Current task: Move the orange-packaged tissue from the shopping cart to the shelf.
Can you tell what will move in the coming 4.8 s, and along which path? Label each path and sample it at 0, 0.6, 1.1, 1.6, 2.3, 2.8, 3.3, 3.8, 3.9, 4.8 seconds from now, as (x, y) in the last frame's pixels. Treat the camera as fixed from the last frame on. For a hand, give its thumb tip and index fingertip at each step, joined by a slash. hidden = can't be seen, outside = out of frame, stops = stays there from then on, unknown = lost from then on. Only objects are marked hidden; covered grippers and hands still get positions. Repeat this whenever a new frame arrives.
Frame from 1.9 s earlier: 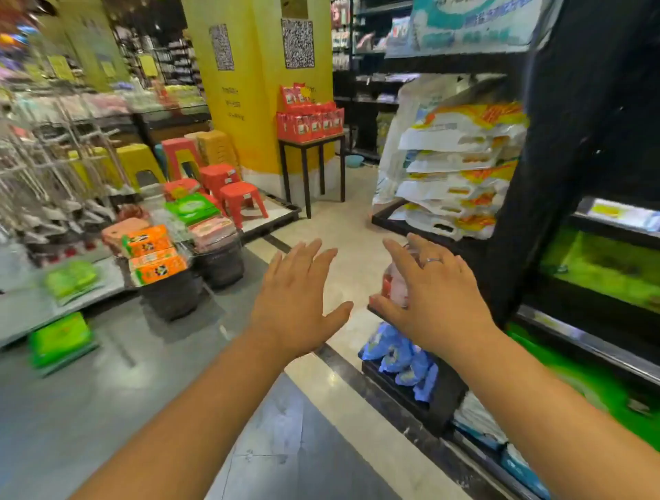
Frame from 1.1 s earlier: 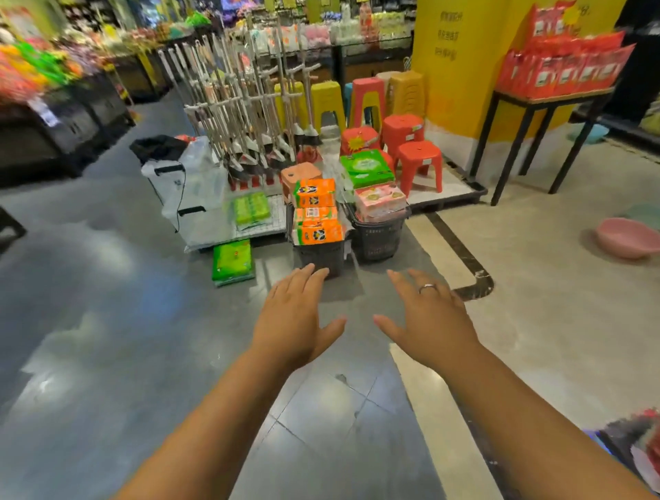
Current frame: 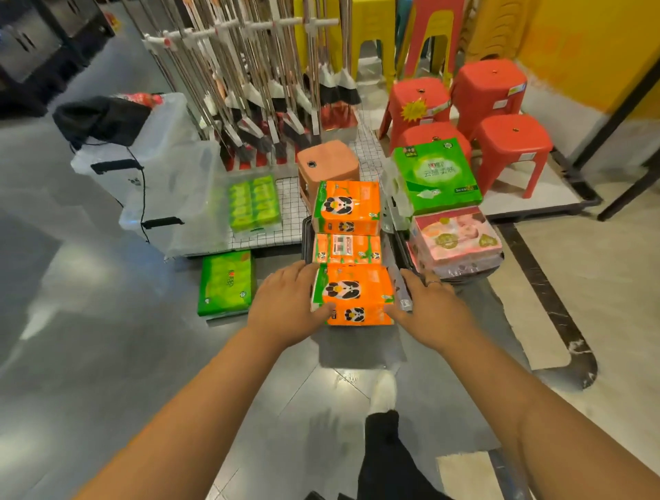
black basket of orange panda tissue packs: (349, 250) (349, 250) (349, 250) (347, 258) (344, 256) (335, 241) (333, 214) (350, 242) (357, 256) outside
left hand: (335, 291)/(316, 252) (327, 229)/(320, 215) (324, 243)/(314, 233) (321, 257)/(310, 242) (322, 253)/(308, 241) (308, 240)/(297, 228) (299, 208)/(292, 187) (316, 227)/(317, 203) (320, 234)/(324, 210) outside
right hand: (384, 295)/(404, 258) (370, 242)/(382, 225) (375, 256)/(386, 244) (369, 252)/(384, 239) (368, 253)/(382, 241) (361, 235)/(377, 224) (362, 214)/(387, 202) (386, 267)/(414, 248) (389, 283)/(421, 267) outside

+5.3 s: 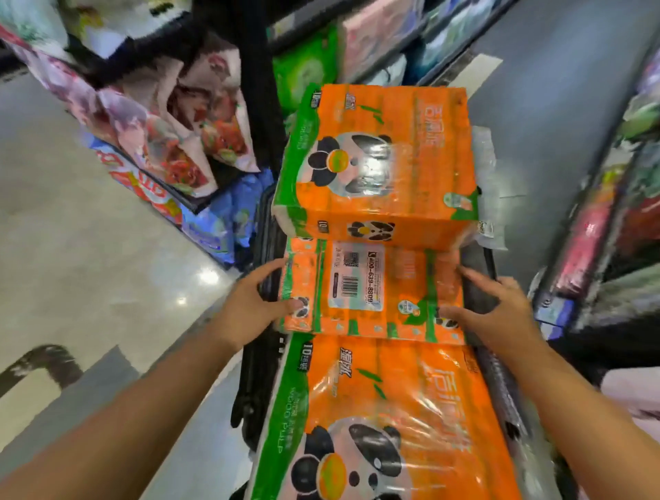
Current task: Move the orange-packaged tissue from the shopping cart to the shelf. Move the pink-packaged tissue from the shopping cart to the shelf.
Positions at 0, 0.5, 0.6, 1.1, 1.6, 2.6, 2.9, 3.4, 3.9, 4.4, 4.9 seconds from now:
black basket of orange panda tissue packs: (371, 289) (434, 135) (445, 112) (474, 40) (466, 32) (426, 81) (427, 80) (432, 74) (432, 74) hidden hidden
left hand: (300, 302)/(287, 260) (385, 121)/(385, 97) (398, 101)/(397, 79) (440, 26)/(438, 14) (439, 23)/(438, 16) (407, 73)/(408, 67) (408, 72)/(409, 65) (422, 47)/(425, 40) (479, 31)/(500, 22) (543, 90)/(585, 95) (549, 195)/(569, 247)
right hand: (437, 310)/(459, 263) (478, 146)/(503, 127) (483, 128)/(508, 109) (506, 40)/(523, 32) (487, 37)/(506, 35) (437, 91)/(451, 91) (439, 92)/(453, 89) (455, 61)/(468, 63) (493, 43)/(512, 55) (539, 107)/(564, 129) (481, 225)/(466, 267)

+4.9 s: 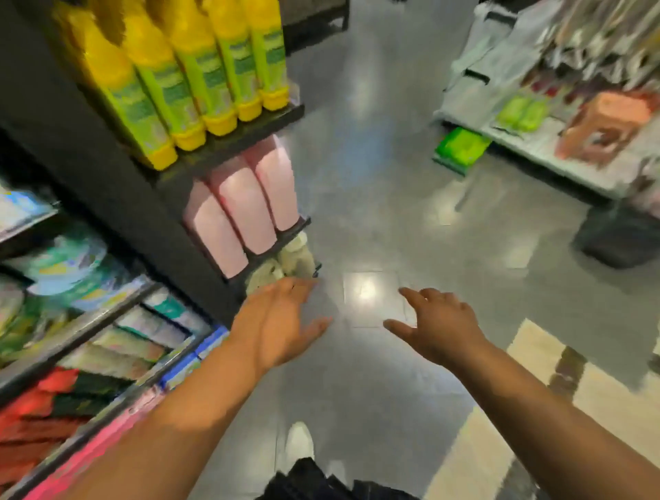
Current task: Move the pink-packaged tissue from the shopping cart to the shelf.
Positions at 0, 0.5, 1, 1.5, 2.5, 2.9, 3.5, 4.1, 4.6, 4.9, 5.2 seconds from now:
black basket with green tissue pack: (624, 227) (624, 227) (624, 227) (624, 227) (624, 227) (624, 227) outside outside outside stops
pink baby-print tissue pack: (650, 191) (650, 191) (650, 191) (650, 191) (650, 191) (650, 191) outside (657, 204) outside outside outside
left hand: (337, 311)/(319, 278) (558, 189)/(554, 164) outside outside outside outside/(642, 149) outside/(638, 164) (655, 163)/(630, 174) outside/(633, 168) outside/(634, 169) outside/(646, 165)
right hand: (391, 309)/(406, 276) (596, 221)/(618, 212) outside outside outside outside outside outside outside outside outside

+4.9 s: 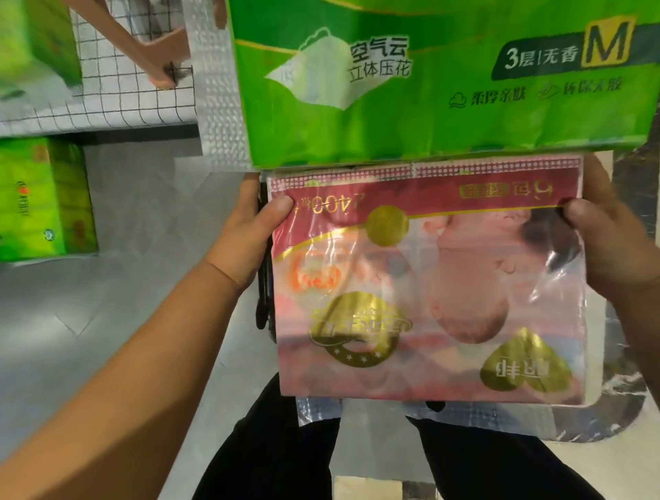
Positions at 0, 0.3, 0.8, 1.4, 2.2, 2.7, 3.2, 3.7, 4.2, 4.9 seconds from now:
black basket with green tissue pack: (428, 144) (422, 151) (412, 115) hidden hidden hidden hidden hidden hidden outside
pink baby-print tissue pack: (428, 280) (424, 297) (458, 449) hidden hidden hidden hidden hidden hidden outside
left hand: (303, 197)/(284, 174) (306, 207)/(288, 179) (177, 258)/(167, 226) unknown
right hand: (533, 201)/(531, 157) (552, 200)/(560, 154) outside unknown

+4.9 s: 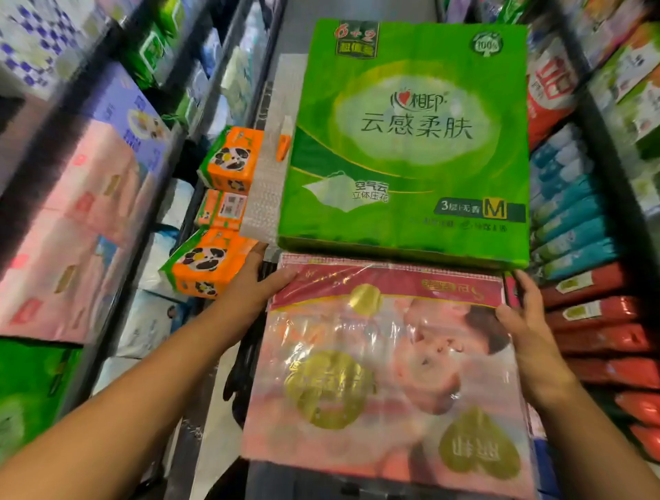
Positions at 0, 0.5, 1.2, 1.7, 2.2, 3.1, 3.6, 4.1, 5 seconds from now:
black basket with green tissue pack: (397, 242) (379, 156) (367, 183) (359, 181) (358, 182) (358, 182) (358, 182) (358, 182) hidden
pink baby-print tissue pack: (390, 371) (375, 213) (366, 222) (355, 220) (353, 211) (349, 215) (318, 166) (242, 143) outside
left hand: (298, 259)/(284, 228) (324, 165)/(316, 164) (332, 193)/(322, 189) (321, 186)/(314, 184) (325, 184)/(308, 181) (326, 210)/(317, 197) (251, 147)/(258, 153) (203, 149)/(192, 159) outside
right hand: (481, 296)/(505, 252) (421, 179)/(437, 162) (399, 204)/(409, 190) (388, 197)/(404, 194) (387, 193)/(407, 192) (372, 210)/(383, 206) (363, 130)/(350, 150) (289, 136)/(274, 110) outside

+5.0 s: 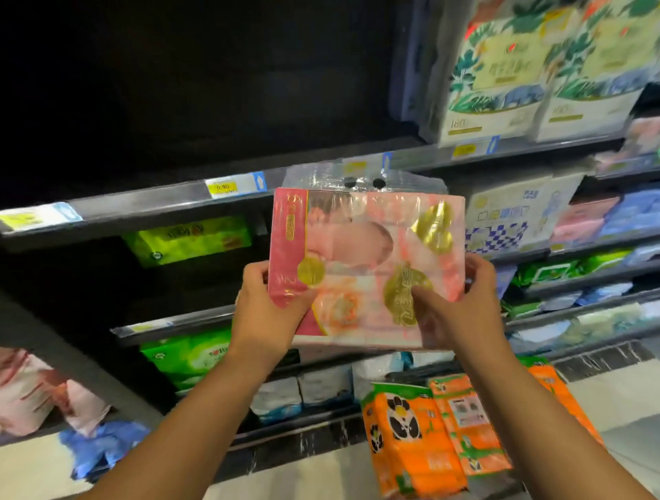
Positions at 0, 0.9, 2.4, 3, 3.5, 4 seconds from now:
pink baby-print tissue pack: (366, 268) (297, 63) (326, 73) (337, 73) (351, 70) (355, 70)
left hand: (316, 283)/(277, 260) (260, 86)/(227, 48) (308, 109)/(276, 82) (311, 112)/(287, 75) (336, 110)/(312, 71) (319, 127)/(310, 86)
right hand: (411, 280)/(452, 247) (350, 80)/(358, 43) (360, 107)/(355, 89) (361, 125)/(355, 92) (369, 129)/(369, 91) (357, 129)/(359, 92)

